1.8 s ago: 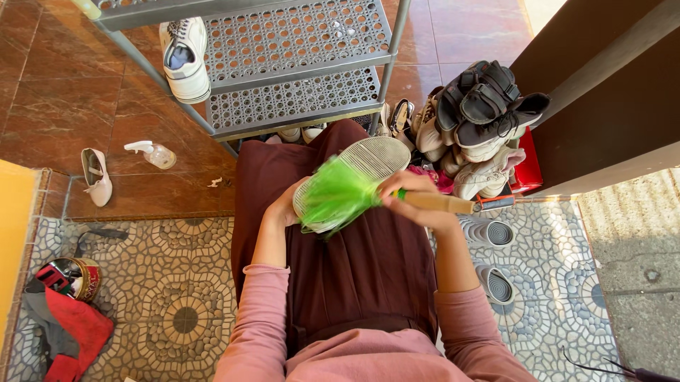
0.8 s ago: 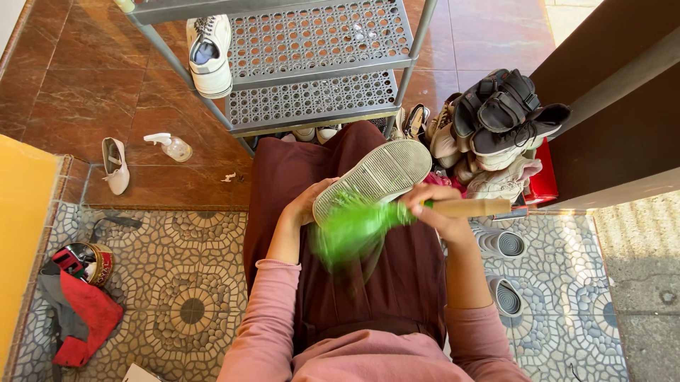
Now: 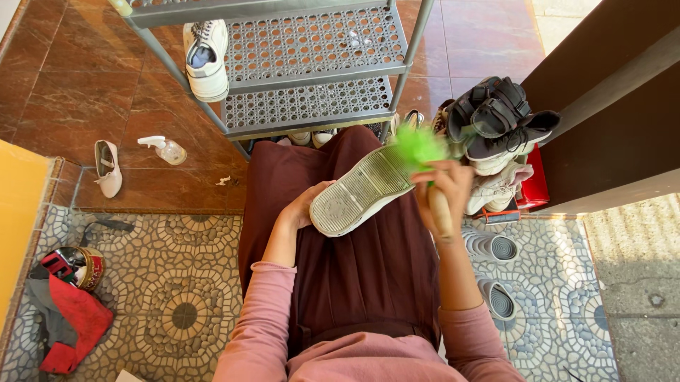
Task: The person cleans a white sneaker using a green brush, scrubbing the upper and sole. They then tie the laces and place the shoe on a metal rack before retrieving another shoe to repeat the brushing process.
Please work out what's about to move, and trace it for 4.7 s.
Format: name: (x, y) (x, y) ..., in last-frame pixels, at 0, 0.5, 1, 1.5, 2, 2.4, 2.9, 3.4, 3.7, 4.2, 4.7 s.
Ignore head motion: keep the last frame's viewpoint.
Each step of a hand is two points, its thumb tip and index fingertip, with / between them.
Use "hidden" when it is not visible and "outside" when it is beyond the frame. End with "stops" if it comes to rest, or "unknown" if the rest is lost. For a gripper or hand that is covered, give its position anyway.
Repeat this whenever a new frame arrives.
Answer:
green brush with wooden handle: (428, 173) (439, 169) (434, 169) (419, 175) (409, 184) (409, 192) (404, 190) (382, 207) (402, 192) (407, 192) (420, 185)
right hand: (414, 178)/(413, 180) (415, 186)/(410, 178) (426, 180)/(419, 171) (416, 182)/(408, 176) (410, 179)/(414, 177) (411, 185)/(412, 180) (400, 195)/(401, 190) (375, 210)/(379, 209) (400, 197)/(406, 200) (397, 202)/(403, 204) (409, 193)/(409, 195)

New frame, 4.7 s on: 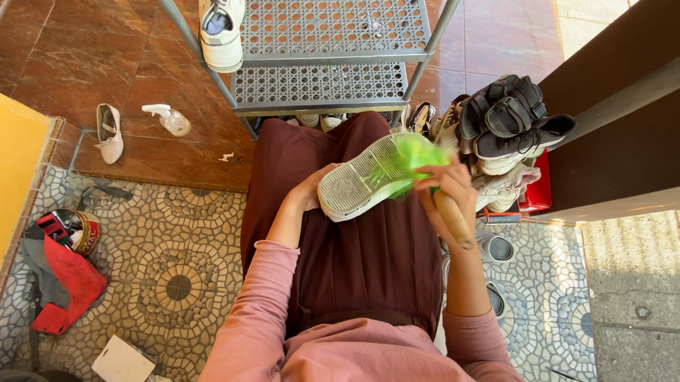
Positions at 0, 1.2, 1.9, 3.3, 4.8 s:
green brush with wooden handle: (432, 178) (475, 166) (439, 166) (428, 182) (446, 153)
right hand: (420, 185)/(421, 187) (469, 159)/(466, 158) (450, 170)/(459, 171) (429, 183)/(438, 186) (453, 157)/(451, 155)

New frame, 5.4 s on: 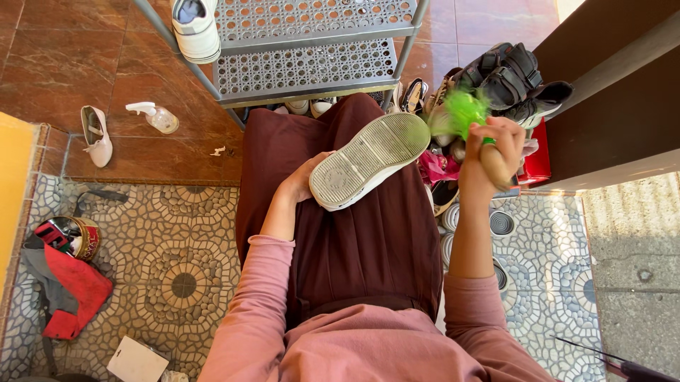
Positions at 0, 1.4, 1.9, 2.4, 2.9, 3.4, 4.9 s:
white sneaker: (368, 161) (364, 162) (359, 163) stops
green brush with wooden handle: (476, 134) (397, 165) (377, 157) (381, 156) (379, 152) (410, 129) (412, 138)
right hand: (473, 128)/(475, 134) (404, 157)/(416, 161) (379, 145)/(386, 148) (387, 110)/(395, 108) (377, 122)/(390, 102) (394, 124)/(416, 100) (407, 128)/(431, 115)

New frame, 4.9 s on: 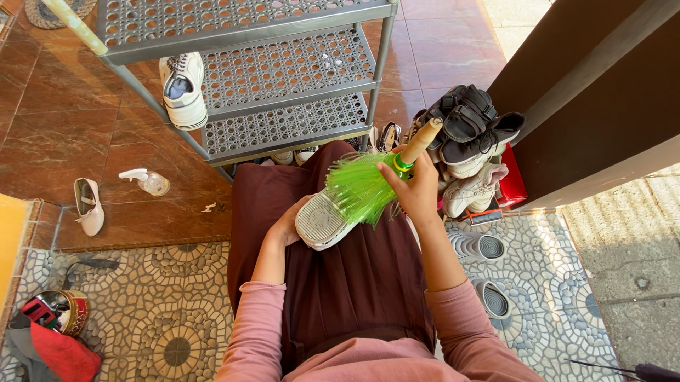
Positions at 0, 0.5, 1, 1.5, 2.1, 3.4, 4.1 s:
green brush with wooden handle: (385, 173) (412, 165) (363, 190) (410, 171) (372, 189) (359, 192) (424, 159)
right hand: (380, 165)/(399, 151) (412, 154)/(432, 145) (359, 192)/(365, 172) (410, 162)/(423, 153) (370, 184)/(378, 169) (354, 186)/(365, 169) (412, 151)/(428, 141)

